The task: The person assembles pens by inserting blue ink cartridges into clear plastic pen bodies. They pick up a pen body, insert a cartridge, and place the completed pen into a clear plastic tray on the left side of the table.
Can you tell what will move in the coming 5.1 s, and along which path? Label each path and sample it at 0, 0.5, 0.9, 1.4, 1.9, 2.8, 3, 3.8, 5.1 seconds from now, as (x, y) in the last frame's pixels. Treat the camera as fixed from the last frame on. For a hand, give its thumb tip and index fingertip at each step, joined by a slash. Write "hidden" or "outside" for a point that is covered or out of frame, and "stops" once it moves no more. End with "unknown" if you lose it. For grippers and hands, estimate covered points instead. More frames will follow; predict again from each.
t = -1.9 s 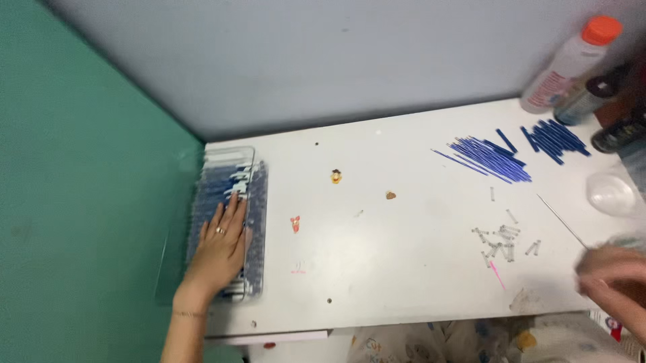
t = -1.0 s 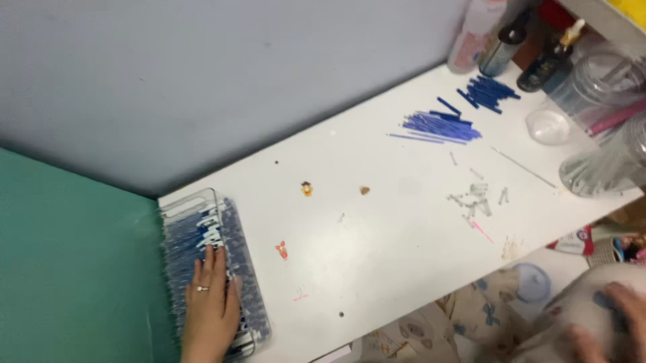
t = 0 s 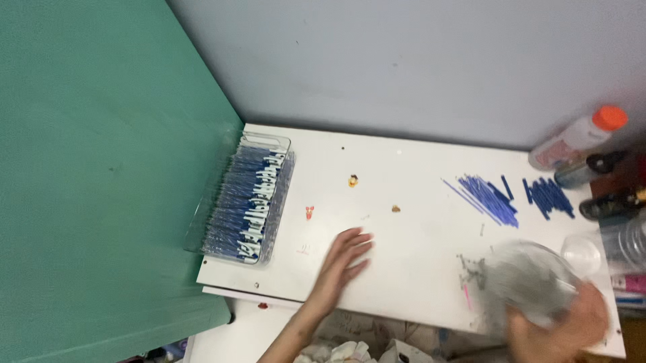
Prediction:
clear plastic jar: (530, 285) (440, 211) (441, 200) (426, 202) (417, 208) (599, 337) (601, 333) (594, 310) (594, 310)
bunch of clear pen bodies: hidden (422, 213) (413, 202) (391, 200) (375, 193) (332, 216) (334, 222) (328, 212) (328, 224)
clear pen body with white clip: hidden hidden hidden hidden hidden hidden (369, 239) (370, 232) (395, 186)
left hand: (356, 250)/(361, 231) (388, 180)/(409, 184) (374, 174)/(396, 170) (352, 165)/(363, 177) (326, 159)/(338, 171) (347, 241)/(342, 243) (351, 260)/(343, 256) (352, 240)/(353, 236) (412, 201)/(412, 202)
right hand: (513, 283)/(573, 281) (440, 219)/(424, 195) (443, 209)/(430, 183) (425, 224)/(419, 184) (411, 237)/(436, 195) (574, 321)/(628, 350) (586, 315)/(635, 342) (550, 315)/(586, 329) (463, 199)/(463, 193)

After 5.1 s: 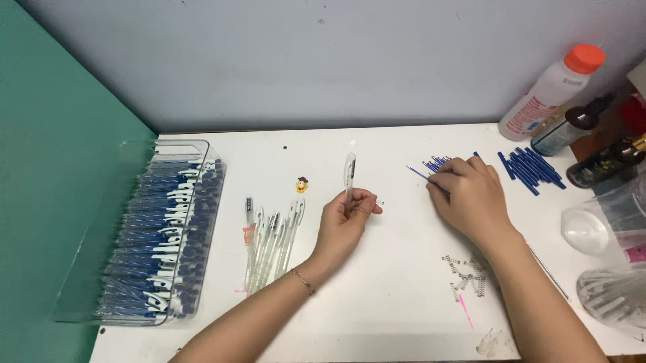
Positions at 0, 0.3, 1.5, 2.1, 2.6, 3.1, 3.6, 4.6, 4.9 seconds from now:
clear pen body with white clip: (349, 184) (343, 183) (359, 193) (384, 206) (392, 215) (377, 204) (385, 213) (391, 216) (396, 216)
blue ink cartridge: (426, 178) (417, 184) (403, 195) (438, 184) (462, 182) (386, 190) hidden hidden hidden
dark blue pen plunger: (477, 156) (477, 156) (477, 156) (477, 156) (477, 156) (477, 156) (487, 164) (385, 192) (399, 191)
left hand: (373, 199)/(374, 201) (367, 196)/(368, 194) (387, 211)/(378, 196) (393, 224)/(391, 216) (396, 231)/(391, 221) (372, 213)/(389, 213) (383, 218)/(392, 214) (390, 223)/(394, 212) (395, 226)/(402, 213)
right hand: (435, 188)/(434, 181) (428, 186)/(423, 182) (419, 189)/(413, 191) (482, 176)/(451, 180) (466, 181)/(447, 188) (491, 165)/(486, 161) (496, 170)/(494, 170) (377, 195)/(377, 201) (389, 195)/(394, 201)

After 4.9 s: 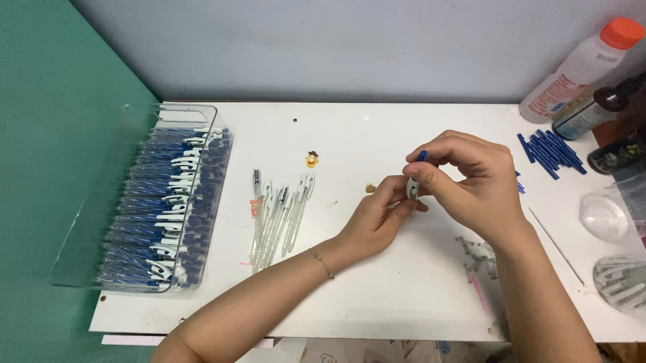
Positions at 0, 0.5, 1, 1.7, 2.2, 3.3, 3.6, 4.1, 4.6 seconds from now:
clear pen body with white clip: (412, 191) (410, 195) (410, 201) (407, 194) (179, 159) (170, 171) (172, 173) hidden hidden
clear pen body with white clip: hidden hidden hidden hidden hidden hidden hidden (303, 191) (415, 199)
dark blue pen plunger: hidden hidden hidden hidden hidden hidden (489, 154) (496, 146) (500, 163)
left hand: (410, 201)/(418, 187) (411, 201)/(415, 187) (410, 201)/(416, 188) (409, 197)/(417, 182) (178, 174)/(197, 161) (153, 175)/(172, 167) (158, 180)/(174, 162) (304, 209)/(290, 206) (391, 221)/(392, 207)
right hand: (410, 164)/(414, 170) (403, 166)/(409, 169) (400, 166)/(405, 156) (415, 154)/(407, 148) (521, 158)/(522, 153) (499, 162)/(497, 158) (499, 161)/(497, 162) (505, 155)/(498, 148) (484, 174)/(480, 159)

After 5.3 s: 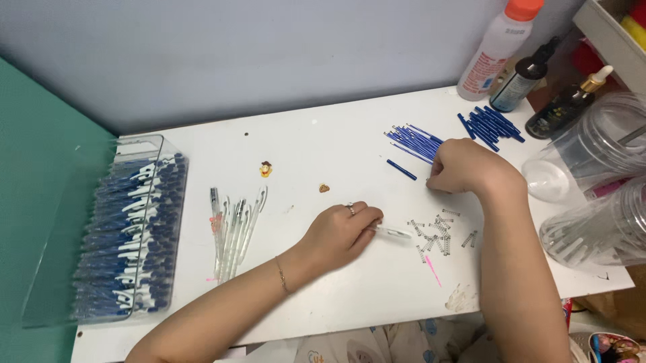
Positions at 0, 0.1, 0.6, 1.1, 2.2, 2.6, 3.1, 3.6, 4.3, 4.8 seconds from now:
clear pen body with white clip: (389, 232) (366, 213) (340, 193) (325, 179) (317, 174) (315, 173) (326, 176) (351, 183) (339, 175) (333, 179)
small metal spring: (428, 184) (418, 181) (371, 193) (359, 184) (352, 177) (353, 174) (360, 154) (372, 152) hidden hidden
blue ink cartridge: hidden hidden hidden (409, 151) (373, 161) (373, 161) (374, 145) (395, 133) (341, 152) hidden
left hand: (371, 225)/(377, 217) (369, 215)/(378, 205) (363, 198)/(360, 197) (350, 186)/(350, 184) (343, 179)/(344, 177) (343, 178)/(344, 176) (352, 182)/(349, 176) (357, 190)/(361, 193) (343, 189)/(357, 182) (343, 192)/(349, 186)
right hand: (435, 184)/(436, 181) (423, 182)/(424, 182) (381, 185)/(374, 184) (416, 156)/(415, 152) (377, 156)/(378, 158) (378, 156)/(379, 157) (378, 139)/(375, 142) (393, 122)/(391, 131) (394, 145)/(356, 146) (416, 173)/(406, 178)

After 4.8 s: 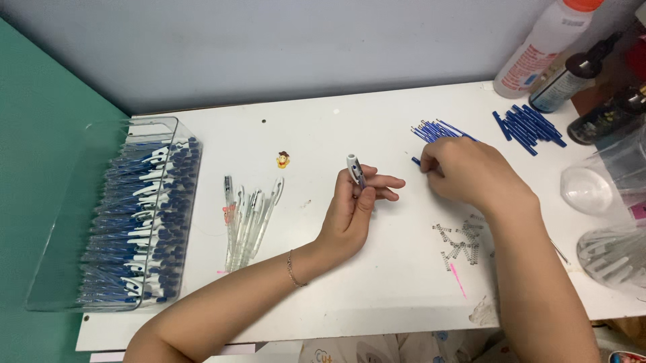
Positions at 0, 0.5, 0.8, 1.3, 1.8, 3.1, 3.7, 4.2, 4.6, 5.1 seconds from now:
clear pen body with white clip: (356, 174) (369, 180) (375, 190) (383, 191) (386, 189) (384, 190) (364, 171) (122, 180) (147, 169) hidden
dark blue pen plunger: (420, 163) (412, 127) (427, 150) (398, 170) (388, 175) (386, 173) (360, 153) (152, 171) hidden hidden
left hand: (367, 189)/(373, 183) (378, 192)/(383, 190) (384, 198)/(390, 195) (389, 201)/(394, 191) (390, 201)/(390, 160) (392, 200)/(403, 198) (375, 186)/(377, 163) (96, 214)/(127, 180) (124, 223)/(153, 173) (244, 210)/(230, 206)
right hand: (444, 173)/(432, 178) (432, 143)/(415, 143) (434, 159)/(418, 139) (407, 171)/(384, 139) (397, 172)/(382, 166) (389, 172)/(376, 175) (402, 136)/(389, 113) (393, 147)/(386, 135) (399, 148)/(390, 143) (456, 152)/(451, 150)

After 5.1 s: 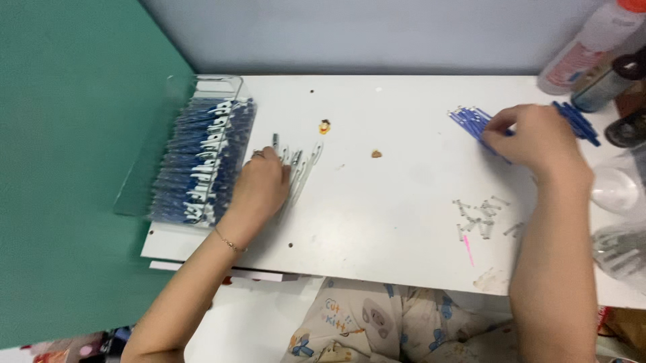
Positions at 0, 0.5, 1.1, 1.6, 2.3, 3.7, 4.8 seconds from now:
clear pen body with white clip: (275, 149) (359, 166) (434, 193) (398, 170) (400, 170) (351, 121) (398, 179)
blue ink cartridge: hidden (467, 127) (459, 107) (428, 142) (406, 145) (412, 156) (450, 104)
small metal spring: hidden hidden hidden (405, 152) (405, 152) (379, 138) (437, 90)
left hand: (283, 168)/(272, 163) (363, 193)/(352, 178) (411, 192)/(418, 192) (387, 175)/(391, 175) (381, 178)/(384, 173) (367, 134)/(354, 140) (381, 185)/(376, 182)
right hand: (491, 136)/(486, 135) (479, 139)/(479, 135) (473, 122)/(472, 116) (445, 152)/(435, 152) (414, 154)/(411, 149) (421, 168)/(415, 170) (454, 116)/(441, 105)

